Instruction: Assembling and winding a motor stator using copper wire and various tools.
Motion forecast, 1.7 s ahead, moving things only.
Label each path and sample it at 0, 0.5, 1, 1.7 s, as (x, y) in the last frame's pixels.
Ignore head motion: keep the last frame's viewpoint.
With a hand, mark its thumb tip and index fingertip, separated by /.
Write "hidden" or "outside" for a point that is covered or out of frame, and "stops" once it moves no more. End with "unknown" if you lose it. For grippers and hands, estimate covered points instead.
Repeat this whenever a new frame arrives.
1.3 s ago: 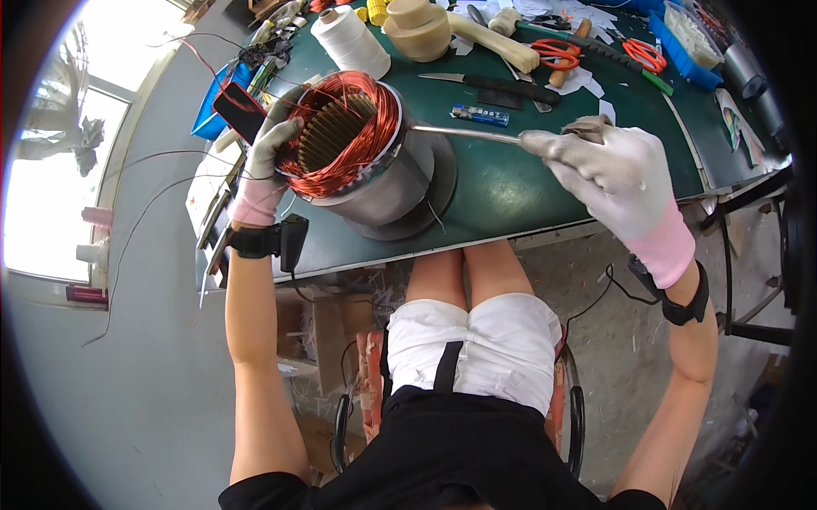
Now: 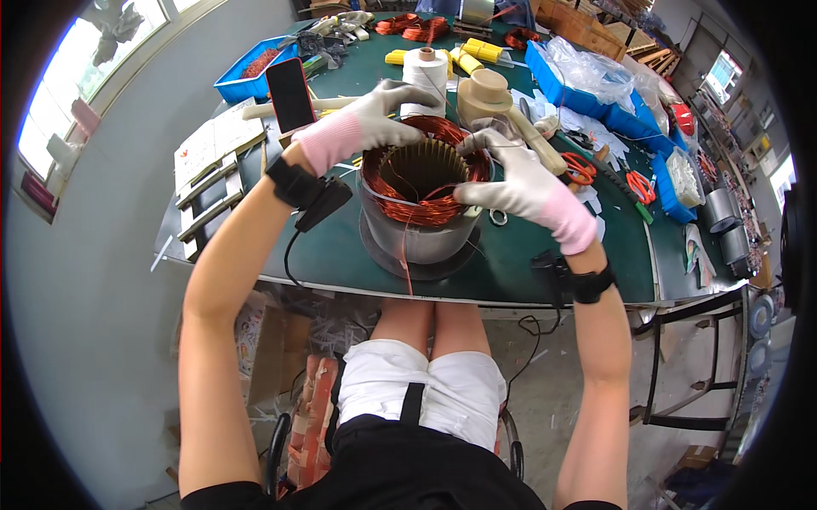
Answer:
slim metal tool with ring end: (495, 212) (495, 212) (496, 204) (498, 164)
left hand: (417, 129)/(427, 101) (366, 82)/(379, 72) (240, 223)/(233, 202) (395, 204)/(398, 185)
right hand: (462, 189)/(464, 150) (554, 73)/(543, 87) (504, 204)/(504, 186) (514, 195)/(517, 177)

